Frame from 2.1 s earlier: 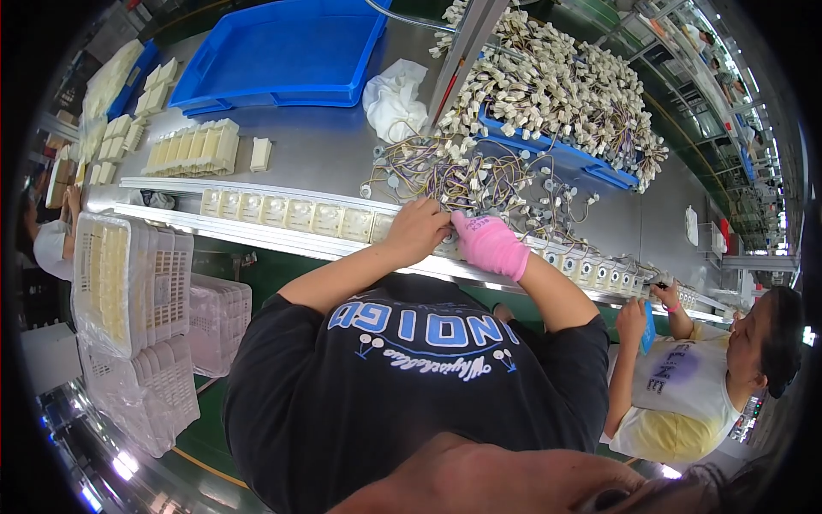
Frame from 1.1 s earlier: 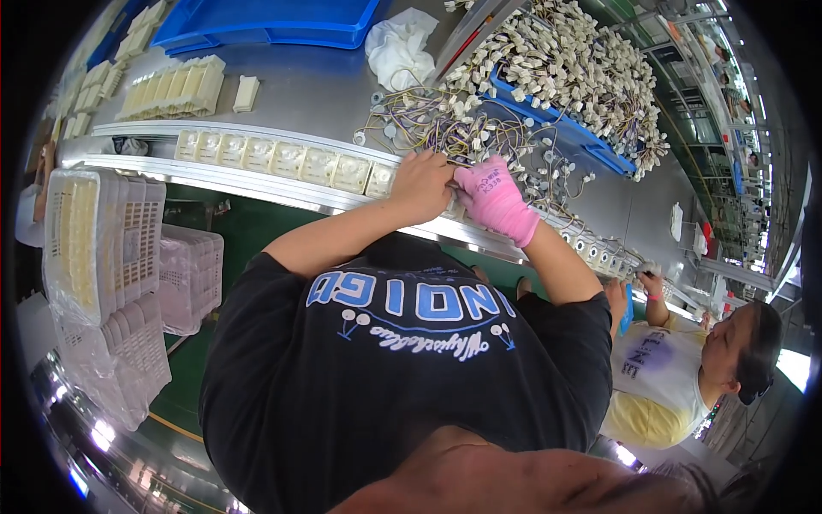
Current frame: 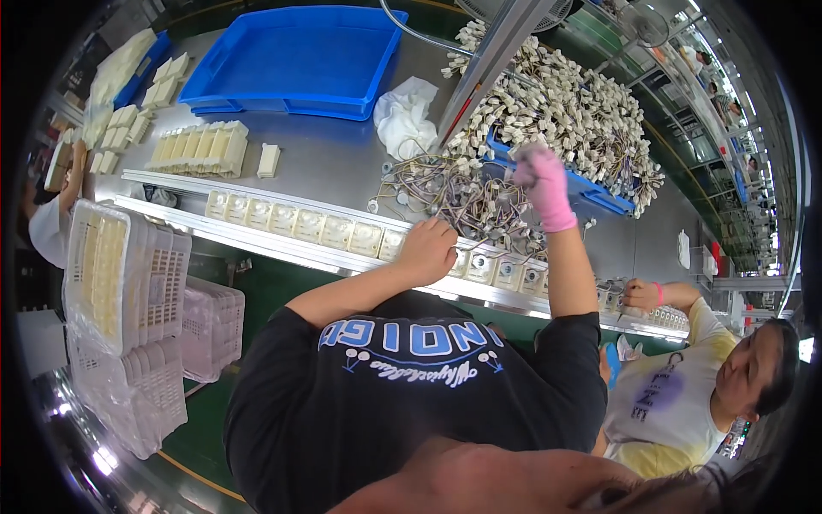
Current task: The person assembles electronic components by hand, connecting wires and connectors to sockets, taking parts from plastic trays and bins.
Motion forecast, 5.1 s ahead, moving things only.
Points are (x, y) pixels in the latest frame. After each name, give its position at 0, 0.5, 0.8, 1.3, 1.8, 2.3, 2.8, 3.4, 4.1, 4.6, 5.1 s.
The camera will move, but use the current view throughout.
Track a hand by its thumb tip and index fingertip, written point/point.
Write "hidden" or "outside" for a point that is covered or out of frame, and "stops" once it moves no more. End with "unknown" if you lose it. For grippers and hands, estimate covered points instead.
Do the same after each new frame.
small gray motor with wires: hidden (458, 223) (431, 193) (440, 214) (419, 245) (417, 236) hidden hidden (426, 247) (435, 246) hidden
left hand: (450, 251)/(450, 244) (470, 212)/(469, 225) (430, 166)/(449, 169) (439, 192)/(426, 216) (417, 242)/(414, 237) (409, 238)/(412, 228) (408, 236)/(413, 227) (415, 241)/(414, 235) (424, 242)/(424, 238) stops
right hand: (525, 150)/(517, 159) (470, 156)/(459, 156) (433, 197)/(441, 185) (437, 222)/(442, 204) (425, 261)/(435, 249) (411, 256)/(418, 248) (410, 255)/(417, 245) (433, 252)/(432, 241) (432, 247)/(438, 239) (445, 249)/(449, 242) (477, 201)/(481, 192)

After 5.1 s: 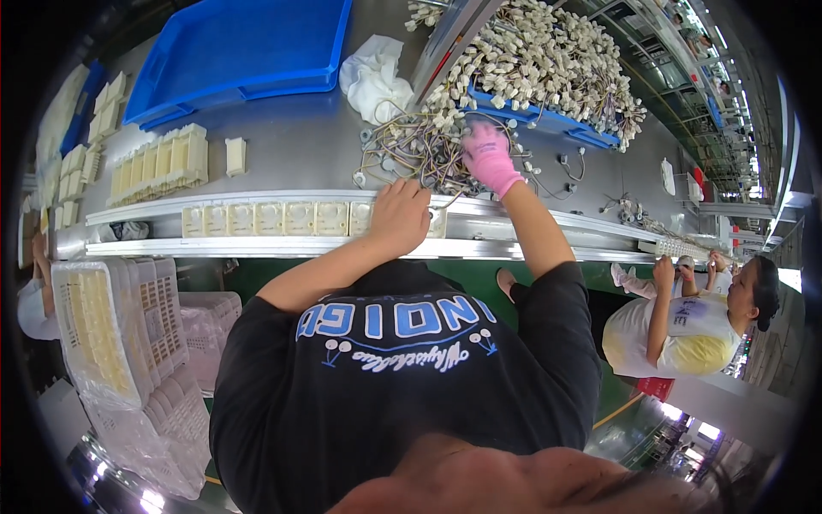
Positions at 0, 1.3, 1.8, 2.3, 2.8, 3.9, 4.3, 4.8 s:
small gray motor with wires: hidden (385, 171) (398, 175) (392, 205) (394, 206) (400, 206) (397, 207) (404, 208)
left hand: (423, 209)/(423, 204) (393, 146)/(399, 166) (393, 154)/(392, 163) (388, 215)/(380, 212) (386, 210)/(388, 198) (393, 210)/(390, 203) (398, 205)/(395, 200) (396, 208)/(399, 201)
right hand: (463, 153)/(465, 142) (461, 115)/(462, 103) (394, 183)/(398, 162) (395, 227)/(404, 214) (397, 224)/(397, 207) (404, 211)/(408, 201) (408, 208)/(410, 198) (418, 210)/(422, 201)

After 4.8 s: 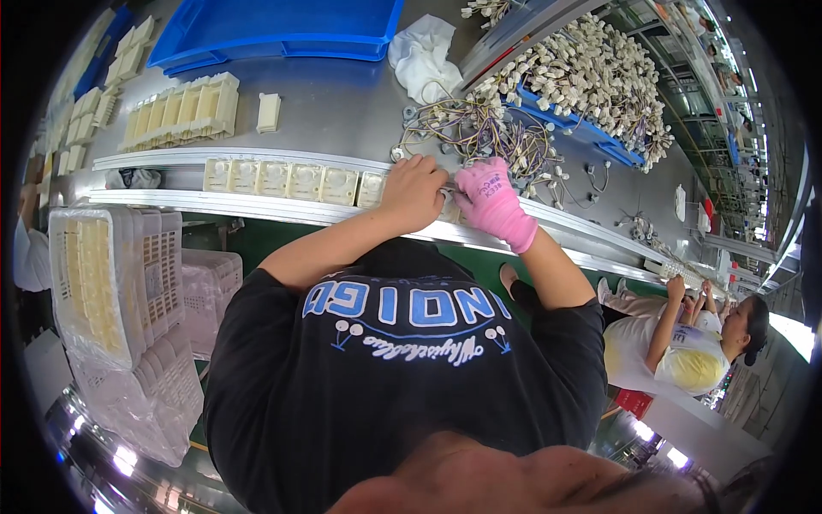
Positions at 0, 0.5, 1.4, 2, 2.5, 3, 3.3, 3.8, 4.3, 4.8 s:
small gray motor with wires: hidden hidden (437, 140) (418, 179) (406, 190) (406, 189) stops
left hand: (435, 191)/(439, 184) (438, 191)/(438, 185) (443, 119)/(458, 132) (415, 170)/(398, 170) (397, 193)/(399, 185) (398, 188)/(403, 176) (400, 187)/(403, 176) (399, 186)/(403, 178) (403, 186)/(404, 180) (406, 184)/(403, 176)
right hand: (455, 196)/(461, 188) (497, 138)/(504, 137) (454, 135)/(459, 115) (418, 186)/(421, 169) (409, 209)/(408, 190) (409, 201)/(410, 183) (408, 204)/(408, 188) (415, 197)/(414, 180) (426, 196)/(420, 171) (429, 187)/(431, 177)

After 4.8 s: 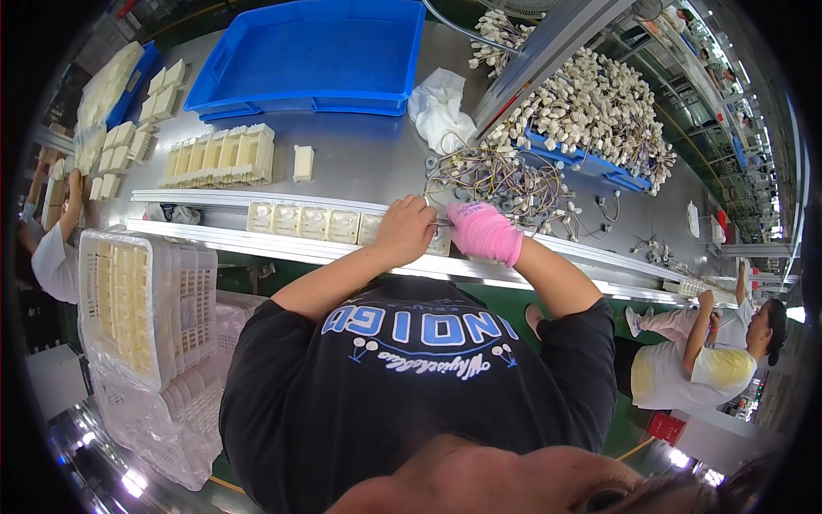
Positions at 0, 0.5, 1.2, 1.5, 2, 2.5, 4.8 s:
cream plastic housing: (261, 216) (261, 216) (261, 216) (261, 216) (261, 216) (273, 217) (411, 235)
cream plastic housing: (286, 220) (286, 220) (286, 220) (286, 220) (286, 220) (294, 220) (442, 239)
cream plastic housing: (313, 224) (313, 224) (313, 224) (313, 224) (313, 224) (319, 223) (469, 242)
cream plastic housing: hidden hidden hidden hidden hidden (409, 234) (527, 258)
left hand: (433, 228)/(430, 221) (434, 226)/(430, 219) (433, 223)/(433, 218) (437, 226)/(437, 220) (425, 229)/(430, 210) (271, 193)/(251, 193) (531, 239)/(524, 233)
right hand: (453, 229)/(456, 220) (447, 225)/(453, 217) (449, 227)/(447, 219) (453, 228)/(453, 222) (459, 214)/(461, 206) (534, 170)/(538, 169) (537, 257)/(538, 243)

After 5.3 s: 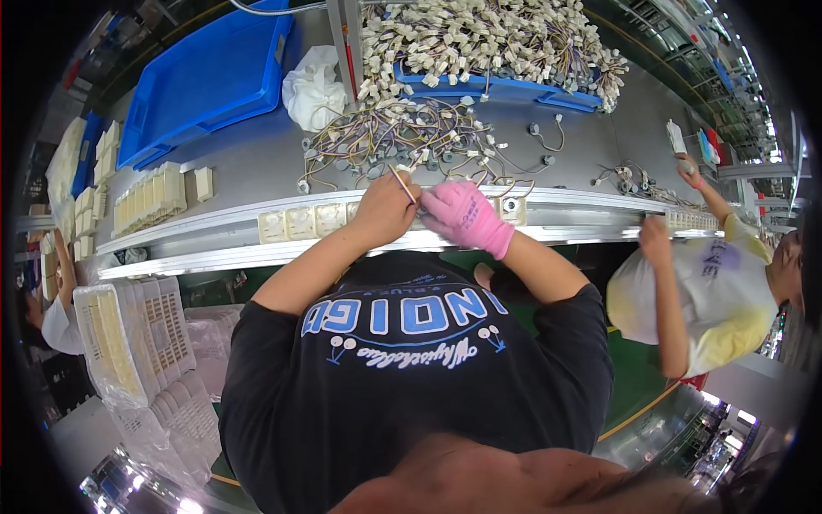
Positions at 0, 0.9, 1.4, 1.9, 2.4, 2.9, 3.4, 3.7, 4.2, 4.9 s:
cream plastic housing: (414, 216) (421, 216) (420, 216) (423, 213) (437, 216) (430, 212) hidden hidden hidden hidden
cream plastic frame: (173, 189) (173, 189) (173, 189) (173, 189) (173, 189) (173, 189) (173, 189) (173, 189) (173, 189) (194, 184)
small cream plastic flap: (203, 184) (203, 184) (203, 184) (203, 184) (203, 184) (203, 184) (203, 184) (203, 184) (203, 184) (225, 170)
left hand: (415, 206)/(412, 202) (410, 206)/(413, 199) (421, 201)/(418, 196) (421, 200)/(421, 192) (425, 205)/(426, 193) (275, 188)/(253, 185) (427, 223)/(430, 204) (335, 219)/(355, 204) (154, 185)/(167, 170) (197, 185)/(206, 182)
right hand: (431, 221)/(427, 203) (430, 202)/(427, 188) (437, 205)/(440, 190) (430, 206)/(431, 192) (445, 201)/(446, 195) (485, 167)/(482, 155) (433, 180)/(425, 165) (355, 181)/(350, 168) (210, 185)/(216, 170) (224, 184)/(231, 164)

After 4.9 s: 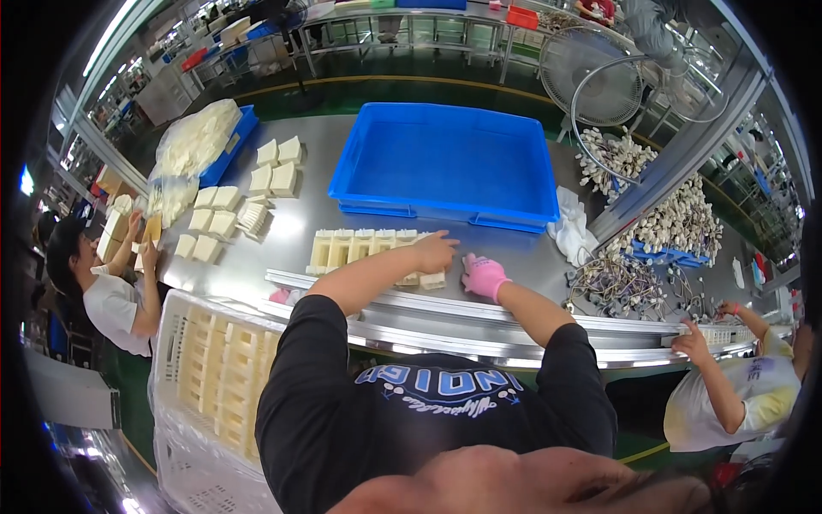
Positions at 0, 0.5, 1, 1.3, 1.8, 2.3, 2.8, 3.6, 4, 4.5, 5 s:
cream plastic frame: (432, 263) (454, 241) (469, 239) (472, 243) (481, 307) (580, 315) stops
cream plastic frame: (427, 250) (427, 250) (427, 250) (427, 250) (427, 250) (435, 243) (446, 243) (468, 250) (476, 307) (578, 333) (578, 333)
cream plastic frame: hidden hidden hidden hidden hidden (436, 252) (436, 252) (436, 252) (436, 252) (431, 276) (428, 227)
small cream plastic flap: (467, 263) (469, 268) (471, 254) (469, 260) (477, 321) hidden hidden hidden hidden hidden hidden
small cream plastic flap: hidden hidden hidden hidden (472, 269) (472, 269) (478, 254) (471, 260) (474, 306) hidden hidden
left hand: (440, 266)/(447, 267) (454, 238)/(449, 241) (455, 239)/(461, 237) (464, 246)/(470, 245) (479, 297)/(487, 292) (435, 237)/(440, 228) (449, 231)/(450, 235) (467, 251)/(473, 248) (484, 292)/(492, 294) (439, 274)/(441, 277) (430, 215)/(429, 224)
right hand: (465, 277)/(472, 260) (473, 264)/(474, 270) (471, 263)/(486, 239) (472, 268)/(477, 242) (495, 314)/(492, 306) (484, 275)/(493, 264) (475, 264)/(483, 257) (472, 269)/(476, 242) (497, 293)/(491, 268) (522, 295)/(525, 289) (471, 277)/(476, 266)

